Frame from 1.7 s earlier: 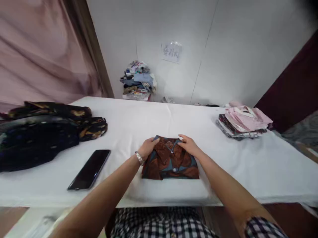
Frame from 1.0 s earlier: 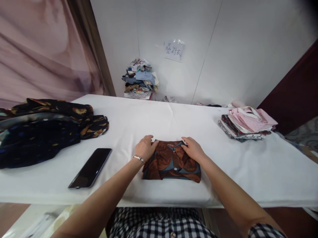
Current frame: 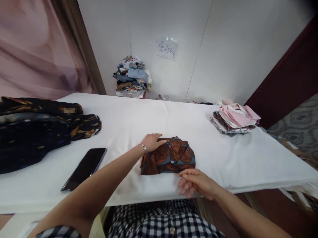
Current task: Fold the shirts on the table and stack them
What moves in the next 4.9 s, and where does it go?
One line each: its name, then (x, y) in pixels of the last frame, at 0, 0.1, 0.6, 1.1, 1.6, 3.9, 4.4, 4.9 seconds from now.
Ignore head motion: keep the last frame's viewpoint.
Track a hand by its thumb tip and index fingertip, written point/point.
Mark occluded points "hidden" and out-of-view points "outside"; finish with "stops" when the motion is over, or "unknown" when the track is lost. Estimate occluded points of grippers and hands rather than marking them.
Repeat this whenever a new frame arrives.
brown and blue patterned shirt: (168, 157) (168, 158) (153, 140) (150, 136) (151, 135) (237, 110) (239, 111) (240, 111)
left hand: (164, 142)/(162, 138) (167, 144)/(164, 141) (146, 133)/(144, 133) (153, 152)/(158, 144) (153, 151)/(161, 147) unknown
right hand: (181, 175)/(179, 178) (180, 176)/(178, 179) (171, 155)/(169, 155) (165, 141)/(161, 143) (155, 138)/(155, 138) (225, 109)/(228, 109) unknown

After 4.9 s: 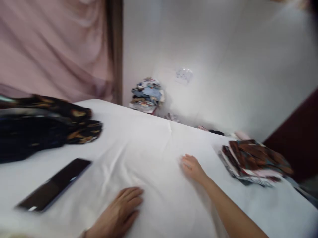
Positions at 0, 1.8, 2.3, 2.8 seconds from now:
navy shirt with blue and yellow dots: (30, 137) hidden (44, 92) (143, 168)
right hand: (185, 165)/(180, 160) (145, 183)/(145, 174) (145, 182)/(146, 171) (165, 166)/(168, 156)

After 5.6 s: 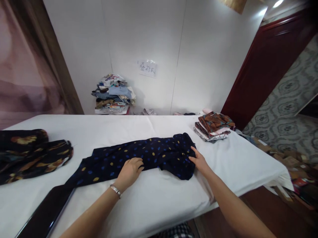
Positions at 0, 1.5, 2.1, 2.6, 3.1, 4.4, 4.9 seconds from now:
navy shirt with blue and yellow dots: (139, 159) (158, 137) (144, 147) (143, 147) (147, 147) (159, 151) (158, 149)
left hand: (143, 167)/(145, 167) (98, 113)/(100, 108) (147, 158)/(146, 153) (151, 155)/(149, 154) (150, 149)/(151, 153) (148, 134)/(145, 137) (139, 102)/(141, 108)

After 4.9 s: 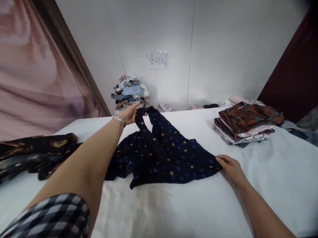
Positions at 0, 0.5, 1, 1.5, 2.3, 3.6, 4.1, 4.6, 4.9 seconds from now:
navy shirt with blue and yellow dots: (161, 155) (159, 154) (170, 153) (160, 154) (152, 166) (155, 161) (145, 163) (145, 166) (159, 155)
right hand: (216, 158)/(215, 159) (215, 157)/(214, 159) (214, 160)/(212, 154) (218, 156)/(217, 153) (154, 205)/(144, 199) (207, 176)/(196, 166) (187, 171)/(180, 155) unknown

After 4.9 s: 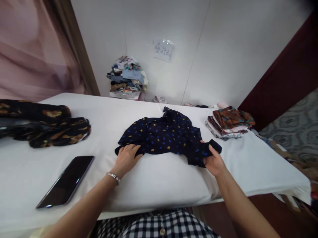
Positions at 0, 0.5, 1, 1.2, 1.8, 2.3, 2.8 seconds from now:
navy shirt with blue and yellow dots: (164, 137) (161, 142) (158, 144) (160, 145) (165, 142) (157, 137) (156, 136)
left hand: (141, 153)/(141, 148) (111, 155)/(114, 150) (127, 161)/(128, 155) (125, 158)/(129, 152) (132, 131)/(129, 131) (119, 110)/(120, 108) (129, 150)/(129, 144)
right hand: (208, 143)/(201, 141) (207, 150)/(205, 146) (197, 150)/(197, 148) (201, 143)/(204, 147) (213, 138)/(214, 137) (194, 130)/(193, 127) (186, 161)/(185, 151)

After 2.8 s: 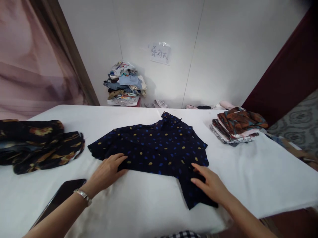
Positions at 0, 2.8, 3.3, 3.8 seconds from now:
navy shirt with blue and yellow dots: (157, 149) (150, 151) (151, 152) (156, 149)
right hand: (194, 179)/(191, 166) (212, 148)/(211, 144) (197, 144)/(196, 138) (199, 138)/(198, 137)

